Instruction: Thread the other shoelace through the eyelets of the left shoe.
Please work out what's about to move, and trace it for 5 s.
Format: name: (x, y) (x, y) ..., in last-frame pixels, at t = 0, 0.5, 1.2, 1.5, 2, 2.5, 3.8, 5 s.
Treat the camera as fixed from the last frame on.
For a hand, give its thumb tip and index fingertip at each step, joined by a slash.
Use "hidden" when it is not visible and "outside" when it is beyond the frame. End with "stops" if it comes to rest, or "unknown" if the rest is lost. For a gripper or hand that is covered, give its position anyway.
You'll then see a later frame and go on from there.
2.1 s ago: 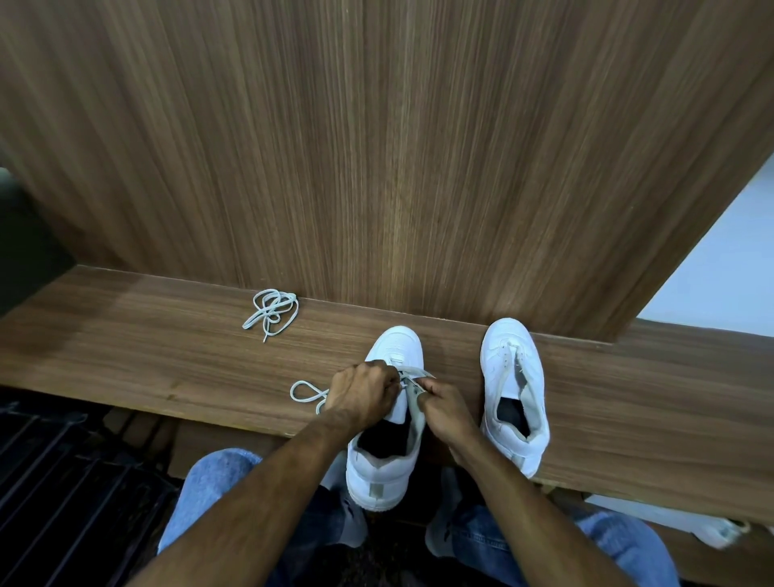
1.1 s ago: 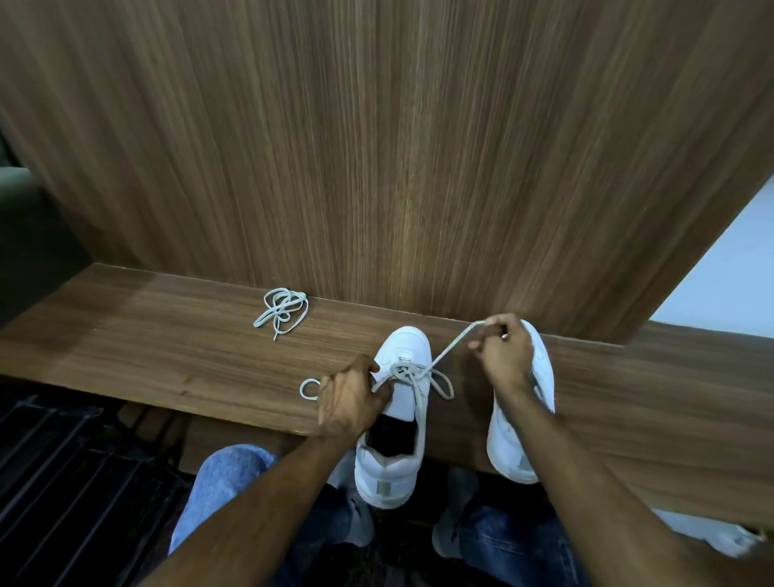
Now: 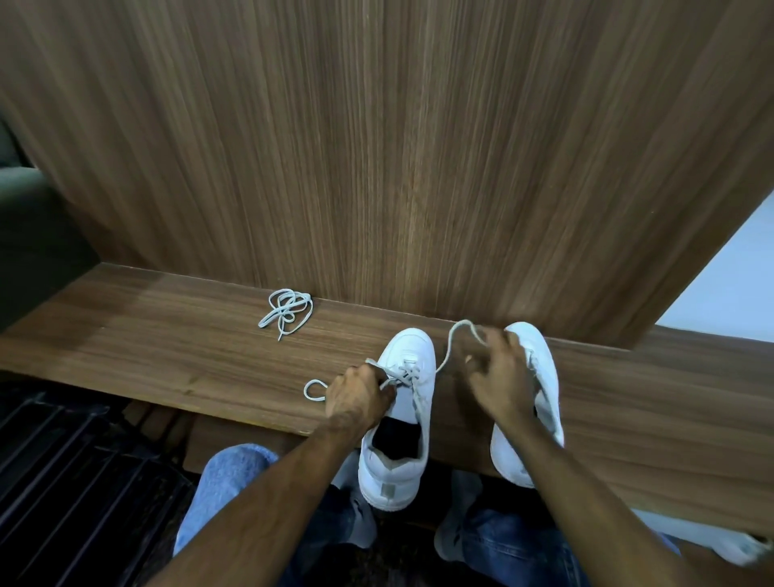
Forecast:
white shoelace: (409, 374) (412, 372) (408, 378) (409, 381) (436, 391) (408, 372) (409, 378) (398, 383)
left hand: (394, 382)/(385, 381) (393, 381)/(384, 381) (388, 380)/(389, 385) (369, 376)/(361, 376) (414, 374)/(416, 377) (383, 345)/(382, 362) (404, 375)/(406, 382) (380, 387)/(382, 401)
right hand: (473, 358)/(473, 336) (482, 333)/(473, 334) (431, 387)/(430, 390) (448, 391)/(448, 389) (446, 356)/(437, 340) (477, 339)/(473, 328) (421, 374)/(410, 376) (408, 385)/(404, 386)

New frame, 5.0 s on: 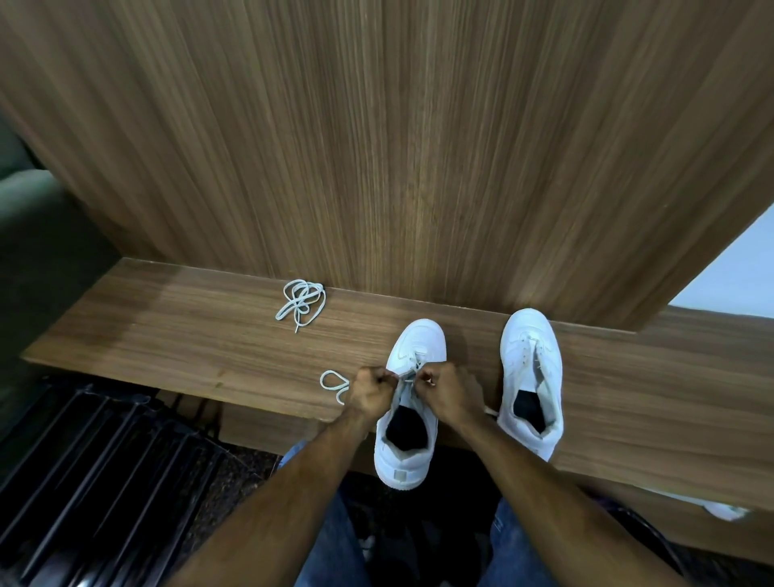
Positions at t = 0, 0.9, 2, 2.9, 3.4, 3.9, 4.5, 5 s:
white shoelace: (409, 376) (413, 373) (400, 374) (409, 372) (409, 371) (392, 361) (408, 372) (412, 372)
left hand: (392, 379)/(394, 394) (384, 356)/(389, 356) (323, 278)/(326, 279) (386, 366)/(377, 375) (404, 355)/(396, 374) (422, 276)/(404, 295) (419, 332)/(408, 345) (365, 293)/(360, 300)
right hand: (418, 379)/(415, 379) (405, 398)/(422, 389) (415, 405)/(431, 412) (421, 406)/(440, 420) (412, 408)/(429, 415) (440, 307)/(435, 318) (432, 344)/(421, 351) (473, 360)/(465, 365)

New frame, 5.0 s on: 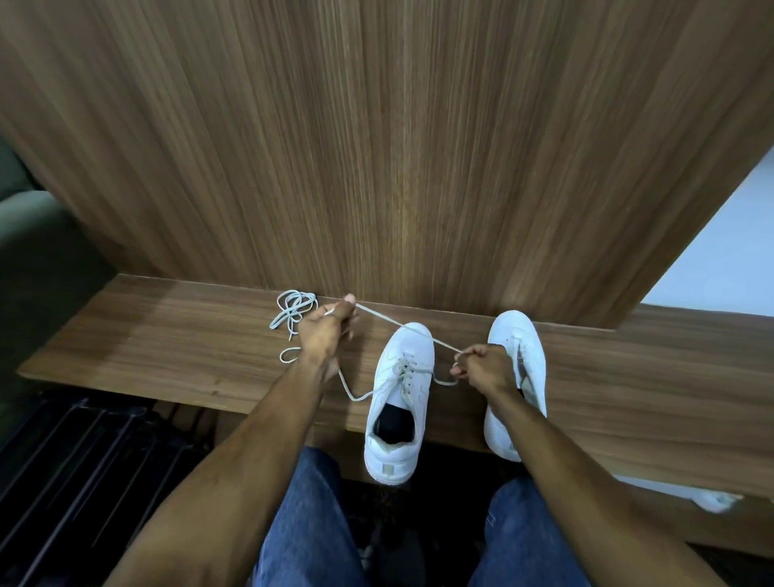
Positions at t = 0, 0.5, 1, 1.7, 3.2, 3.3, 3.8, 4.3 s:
left hand: (354, 297)/(350, 304) (385, 347)/(395, 350) (402, 385)/(407, 384) (404, 382)/(404, 382) (398, 383)/(389, 383) (397, 382)/(392, 382) (400, 385)/(386, 385) (397, 387)/(387, 389)
right hand: (459, 359)/(452, 364) (392, 407)/(404, 385) (421, 395)/(412, 386) (424, 395)/(412, 393) (494, 326)/(489, 318) (467, 354)/(460, 350) (460, 321)/(452, 322) (428, 388)/(420, 369)

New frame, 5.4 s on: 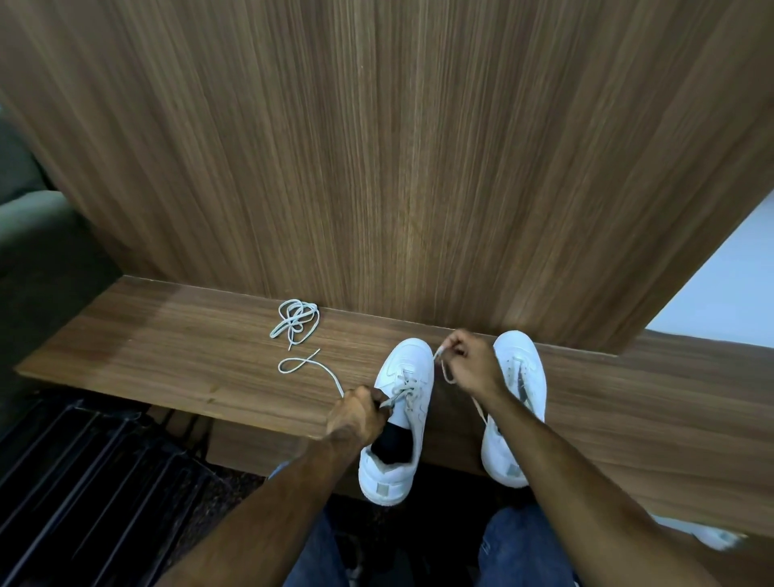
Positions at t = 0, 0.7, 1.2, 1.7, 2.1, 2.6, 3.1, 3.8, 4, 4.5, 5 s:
white shoelace: (404, 389) (404, 391) (404, 392) (435, 392) (416, 384) (411, 390) (409, 388) (402, 391) (402, 391) (394, 395) (394, 396)
left hand: (393, 405)/(391, 403) (380, 412)/(394, 414) (371, 389)/(365, 383) (425, 393)/(434, 392) (406, 380)/(408, 390) (405, 382)/(404, 395) (400, 388)/(399, 396) (395, 397)/(395, 395) (386, 405)/(386, 412) (381, 405)/(386, 409) (367, 399)/(377, 402)
right hand: (445, 354)/(441, 354) (421, 413)/(417, 406) (444, 407)/(444, 403) (441, 360)/(439, 347) (476, 362)/(473, 349) (420, 384)/(417, 391) (428, 395)/(419, 368) (415, 391)/(419, 411) (410, 396)/(410, 416) (397, 398)/(395, 396) (395, 407)/(398, 395)

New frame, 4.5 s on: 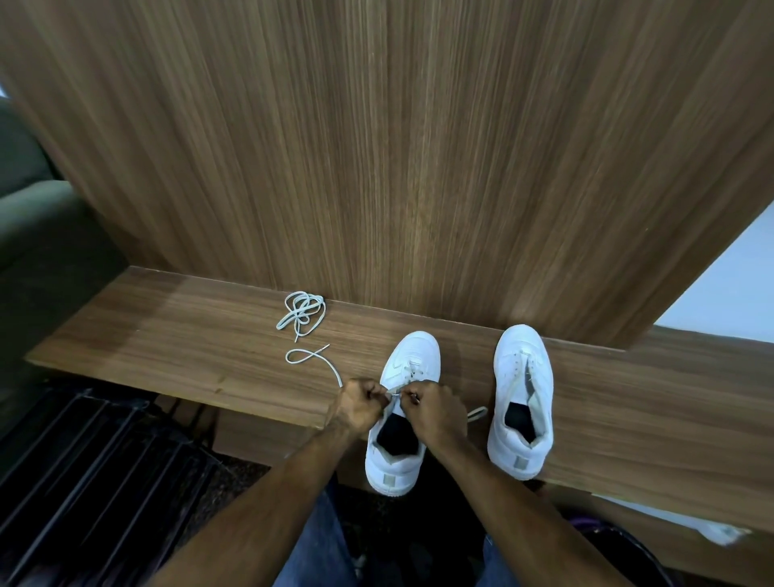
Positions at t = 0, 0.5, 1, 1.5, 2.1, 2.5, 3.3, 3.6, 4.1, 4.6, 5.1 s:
white shoelace: (400, 387) (400, 388) (389, 385) (398, 387) (385, 382) (392, 382) (396, 389) (401, 375) (402, 360) (405, 366) (409, 374)
left hand: (388, 397)/(392, 402) (374, 391)/(384, 394) (318, 306)/(325, 301) (387, 374)/(386, 377) (373, 357)/(372, 375) (379, 350)/(381, 355) (392, 392)/(395, 400) (405, 351)/(399, 368) (430, 313)/(421, 328) (391, 353)/(384, 361) (392, 355)/(386, 365)
right hand: (404, 390)/(402, 389) (401, 399)/(405, 388) (407, 414)/(424, 418) (407, 413)/(423, 417) (406, 415)/(425, 424) (408, 415)/(425, 424) (408, 415)/(430, 431) (408, 417)/(433, 432) (436, 327)/(432, 337) (447, 366)/(452, 344) (446, 379)/(441, 388)

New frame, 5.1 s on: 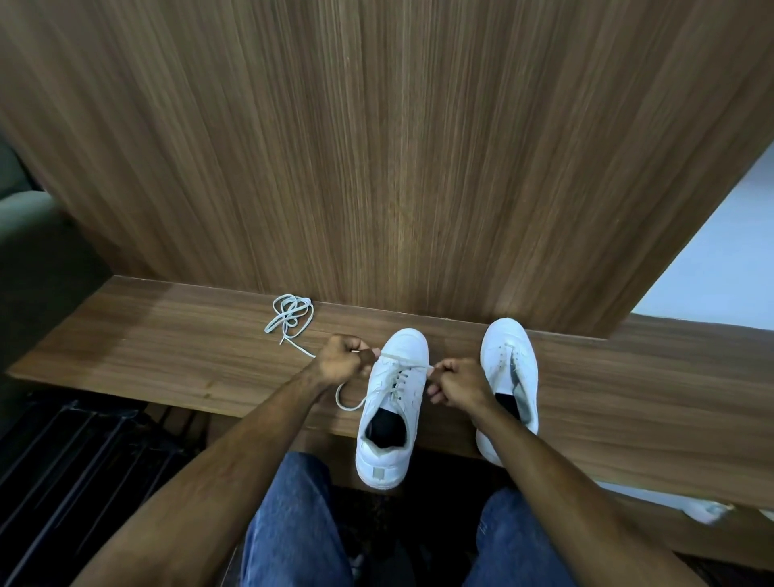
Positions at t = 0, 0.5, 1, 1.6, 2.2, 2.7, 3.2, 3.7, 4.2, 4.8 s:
left hand: (380, 351)/(373, 362) (380, 325)/(384, 323) (392, 398)/(395, 392) (399, 393)/(393, 392) (401, 398)/(402, 398) (398, 393)/(391, 392) (396, 394)/(397, 389) (392, 403)/(385, 378) (389, 394)/(385, 390) (388, 395)/(382, 390)
right hand: (433, 372)/(428, 381) (395, 407)/(405, 392) (410, 399)/(410, 405) (416, 400)/(409, 400) (414, 404)/(402, 399) (414, 402)/(405, 397) (415, 401)/(405, 395) (450, 366)/(440, 363) (411, 402)/(408, 394) (467, 336)/(470, 320)

